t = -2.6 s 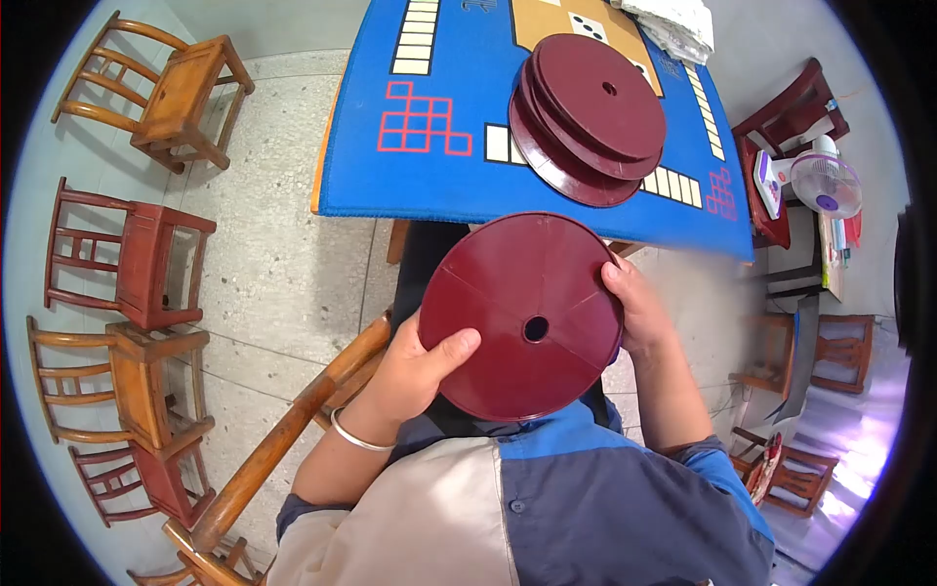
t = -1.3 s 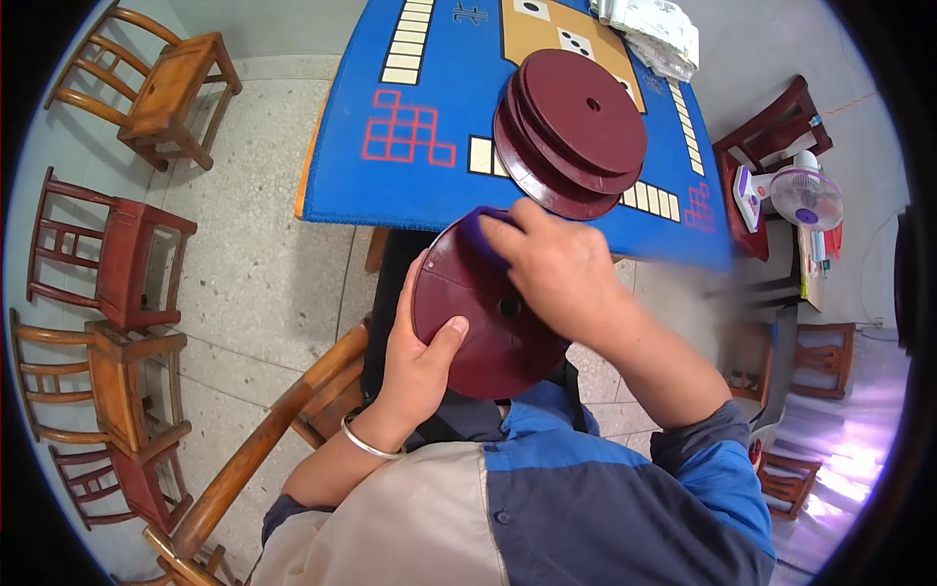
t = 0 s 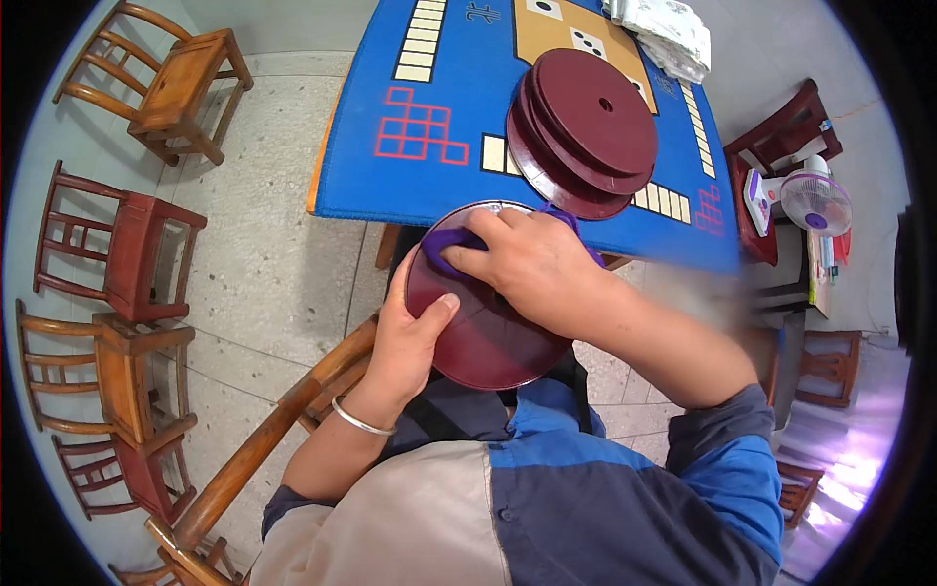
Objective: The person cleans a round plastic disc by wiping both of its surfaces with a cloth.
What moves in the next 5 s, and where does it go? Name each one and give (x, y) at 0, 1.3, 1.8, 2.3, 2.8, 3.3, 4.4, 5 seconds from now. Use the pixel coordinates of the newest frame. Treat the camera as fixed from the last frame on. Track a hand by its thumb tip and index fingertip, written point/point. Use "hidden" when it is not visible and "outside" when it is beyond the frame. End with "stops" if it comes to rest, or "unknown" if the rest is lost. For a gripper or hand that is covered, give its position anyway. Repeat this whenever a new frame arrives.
maroon plastic disc: (490, 297) (461, 304) (457, 309) (433, 303) (448, 297) (468, 314) (432, 273) (458, 293)
purple cloth: (451, 249) (639, 310) (673, 327) (690, 367) (665, 347) (604, 346) (554, 345) (550, 322)
left hand: (455, 297)/(432, 247) (399, 319)/(387, 267) (394, 324)/(383, 275) (364, 322)/(357, 272) (384, 318)/(364, 261) (402, 347)/(379, 281) (483, 355)/(494, 337) (483, 371)/(489, 358)
right hand: (496, 273)/(459, 256) (697, 299)/(658, 274) (713, 311)/(691, 285) (726, 359)/(697, 322) (601, 374)/(608, 347) (564, 379)/(569, 346) (516, 337)/(512, 323) (520, 295)/(522, 285)

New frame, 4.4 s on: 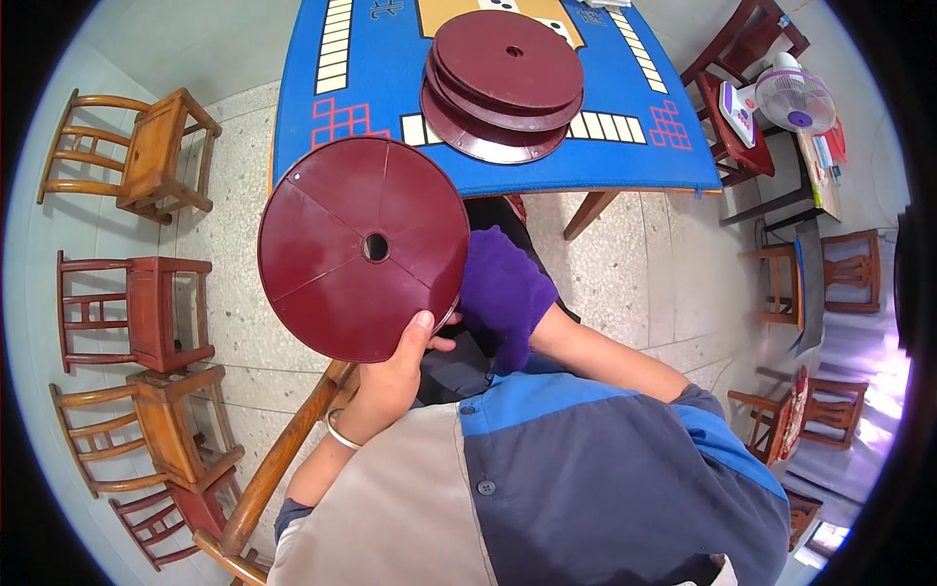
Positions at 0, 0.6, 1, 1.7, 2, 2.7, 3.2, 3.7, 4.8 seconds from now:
maroon plastic disc: (366, 249) (400, 262) (374, 257) (373, 272) stops
purple cloth: (504, 290) (506, 271) (492, 292) (499, 267) (485, 290) (522, 270) (522, 270) (510, 278) (507, 271)
left hand: (426, 311)/(441, 295) (436, 327)/(449, 316) (416, 325)/(428, 303) (420, 331)/(436, 312) (410, 330)/(426, 308) (389, 348)/(397, 313) (391, 350)/(396, 310) (383, 347)/(392, 320) (405, 345)/(415, 319)
right hand: (462, 290)/(457, 278) (469, 251)/(470, 242) (447, 282)/(448, 256) (455, 269)/(452, 240) (444, 286)/(443, 255) (472, 292)/(470, 262) (483, 297)/(460, 258) (471, 293)/(461, 273) (469, 285)/(462, 261)

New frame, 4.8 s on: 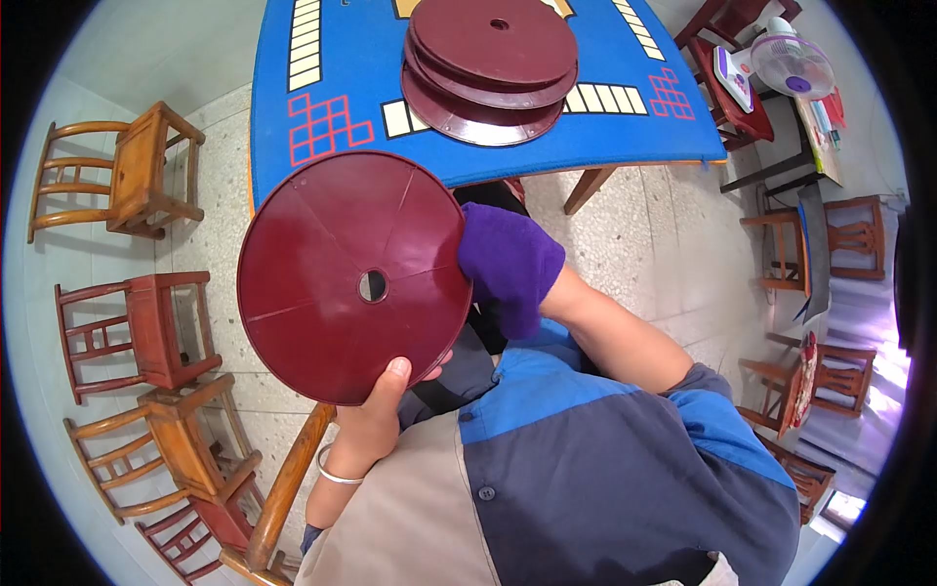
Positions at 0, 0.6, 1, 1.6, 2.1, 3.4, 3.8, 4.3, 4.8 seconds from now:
maroon plastic disc: (357, 278) (338, 274) (350, 283) (352, 217) (343, 245) (346, 263) (332, 259) (343, 264) (410, 289)
purple cloth: (509, 264) (510, 278) (515, 270) (498, 272) (489, 289) (485, 254) (477, 270) (501, 250) (537, 221)
left hand: (406, 358)/(415, 325) (355, 369)/(358, 323) (351, 379)/(344, 323) (354, 345)/(373, 297) (402, 310)/(414, 286) (408, 320)/(415, 300) (394, 324)/(398, 296) (389, 332)/(406, 303) (380, 346)/(400, 312)
right hand: (470, 282)/(460, 257) (479, 316)/(447, 268) (472, 301)/(449, 262) (462, 238)/(439, 231) (453, 270)/(430, 248) (438, 276)/(430, 216) (426, 270)/(422, 216) (450, 275)/(433, 210) (488, 236)/(471, 201)

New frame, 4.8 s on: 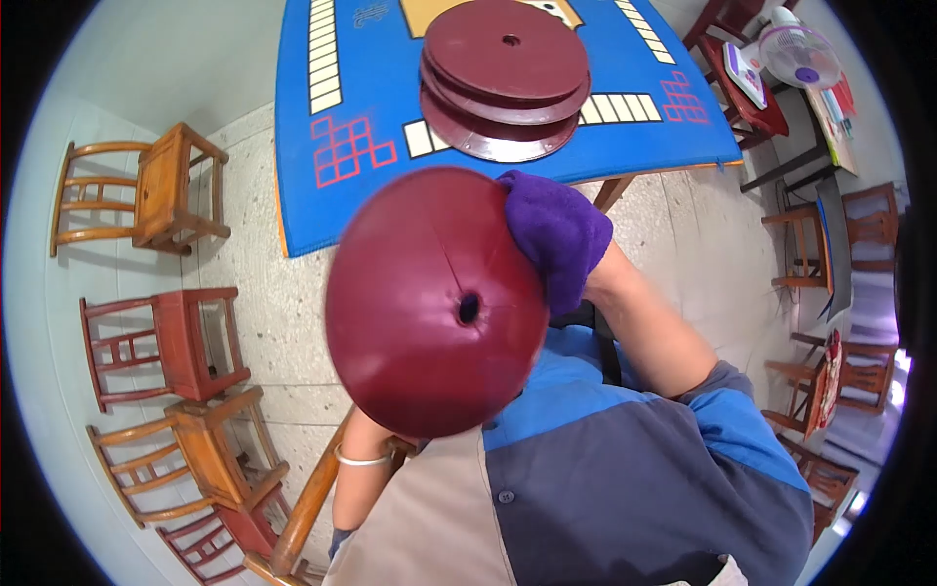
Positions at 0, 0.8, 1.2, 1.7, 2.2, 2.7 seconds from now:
maroon plastic disc: (438, 303) (452, 289) (447, 293) (453, 297) (466, 292) (452, 304)
purple cloth: (558, 234) (534, 255) (531, 259) (527, 263) (543, 250) (548, 249)
left hand: (409, 358)/(428, 325) (464, 356)/(465, 331) (452, 352)/(456, 329) (463, 357)/(461, 334) (472, 356)/(466, 326) (462, 362)/(459, 324)
right hand: (511, 251)/(493, 217) (490, 279)/(489, 247) (499, 270)/(488, 235) (500, 269)/(494, 243) (502, 227)/(502, 208) (501, 254)/(498, 216)

